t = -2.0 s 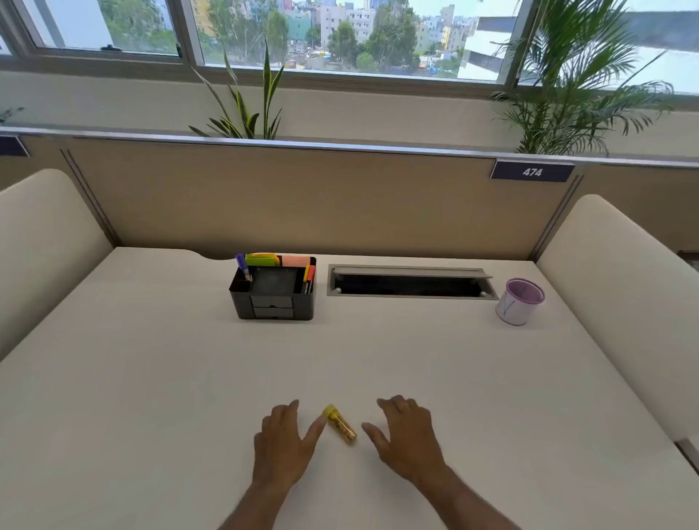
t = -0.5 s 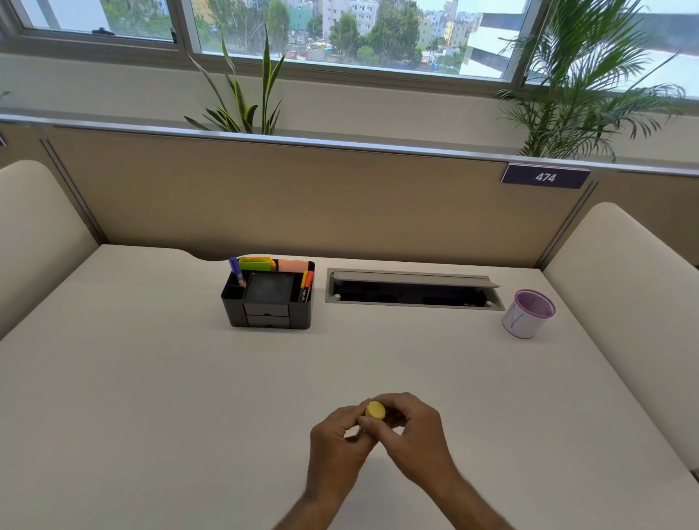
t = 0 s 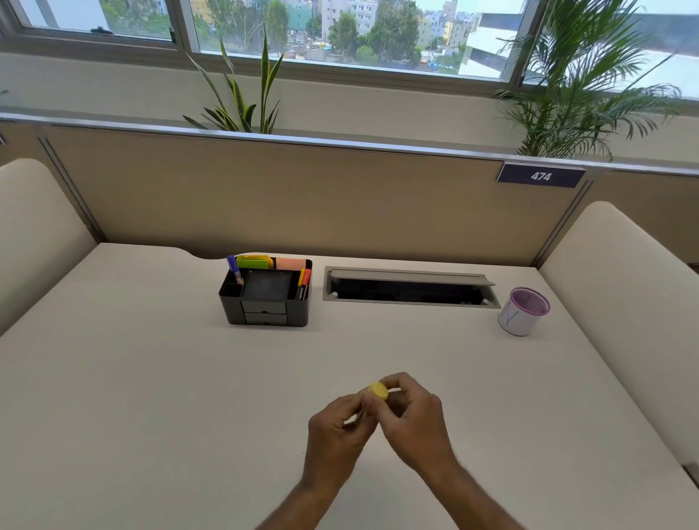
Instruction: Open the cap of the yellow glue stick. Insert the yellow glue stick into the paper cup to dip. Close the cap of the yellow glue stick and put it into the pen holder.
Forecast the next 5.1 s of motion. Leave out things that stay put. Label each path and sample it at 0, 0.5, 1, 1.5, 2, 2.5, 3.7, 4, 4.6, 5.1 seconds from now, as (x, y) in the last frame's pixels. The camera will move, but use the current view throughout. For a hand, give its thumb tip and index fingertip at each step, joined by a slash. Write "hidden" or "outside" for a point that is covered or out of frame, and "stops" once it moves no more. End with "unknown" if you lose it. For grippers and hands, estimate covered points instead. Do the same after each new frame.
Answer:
yellow glue stick tube: (366, 407) (368, 402) (349, 399) (352, 406) (382, 403) (439, 369) (544, 285) (544, 287) (536, 286) (423, 361)
yellow glue stick cap: (379, 390) (394, 381) (396, 432) (389, 440) (389, 445) hidden hidden hidden hidden hidden
left hand: (379, 408)/(382, 399) (376, 409)/(373, 385) (359, 409)/(353, 387) (362, 416)/(358, 395) (392, 413)/(386, 389) (448, 380)/(434, 357) (460, 393)/(438, 347) (460, 394)/(438, 347) (461, 385)/(436, 343) (433, 376)/(431, 349)
right hand: (364, 396)/(374, 392) (394, 374)/(386, 387) (386, 438)/(394, 429) (376, 445)/(391, 431) (379, 430)/(387, 403) (433, 383)/(440, 370) (541, 288)/(566, 268) (542, 288)/(575, 266) (540, 285)/(555, 280) (427, 352)/(418, 363)

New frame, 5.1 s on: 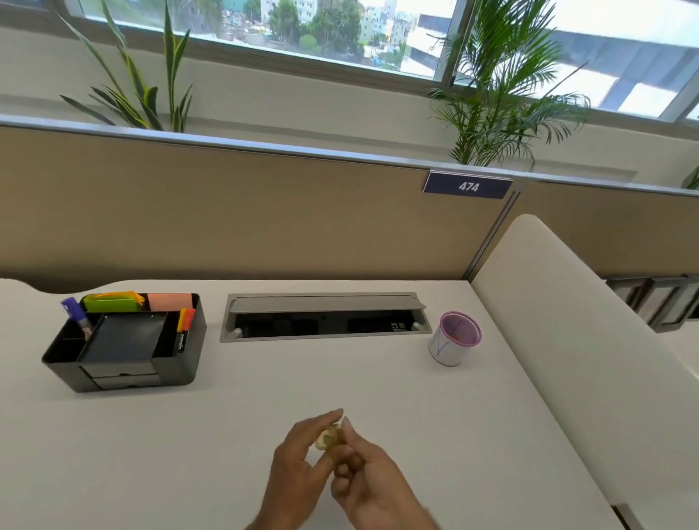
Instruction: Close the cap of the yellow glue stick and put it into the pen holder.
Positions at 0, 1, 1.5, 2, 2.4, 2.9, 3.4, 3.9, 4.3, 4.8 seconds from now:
yellow glue stick tube: (329, 437) (211, 527) outside outside outside outside outside outside outside (143, 426)
yellow glue stick cap: hidden (281, 518) (249, 499) outside outside outside outside outside outside (158, 413)
left hand: (343, 454)/(340, 419) outside/(229, 522) outside outside outside outside outside outside outside/(228, 527) (146, 479)/(124, 454)
right hand: (331, 428)/(321, 442) outside/(270, 518) (243, 500)/(230, 475) outside outside outside outside/(220, 510) outside/(234, 526) outside/(218, 502) (149, 417)/(150, 383)

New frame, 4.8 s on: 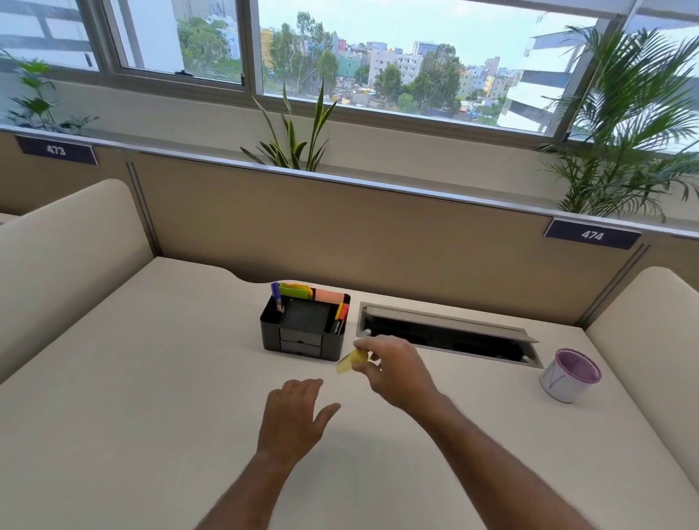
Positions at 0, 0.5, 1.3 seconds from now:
yellow glue stick tube: (346, 364) (289, 312) (273, 319)
yellow glue stick cap: (359, 356) (294, 304) (275, 314)
left hand: (336, 405)/(316, 388) (309, 396)/(290, 372) (309, 396)/(292, 368)
right hand: (351, 359)/(351, 338) (290, 309)/(293, 294) (270, 319)/(273, 307)

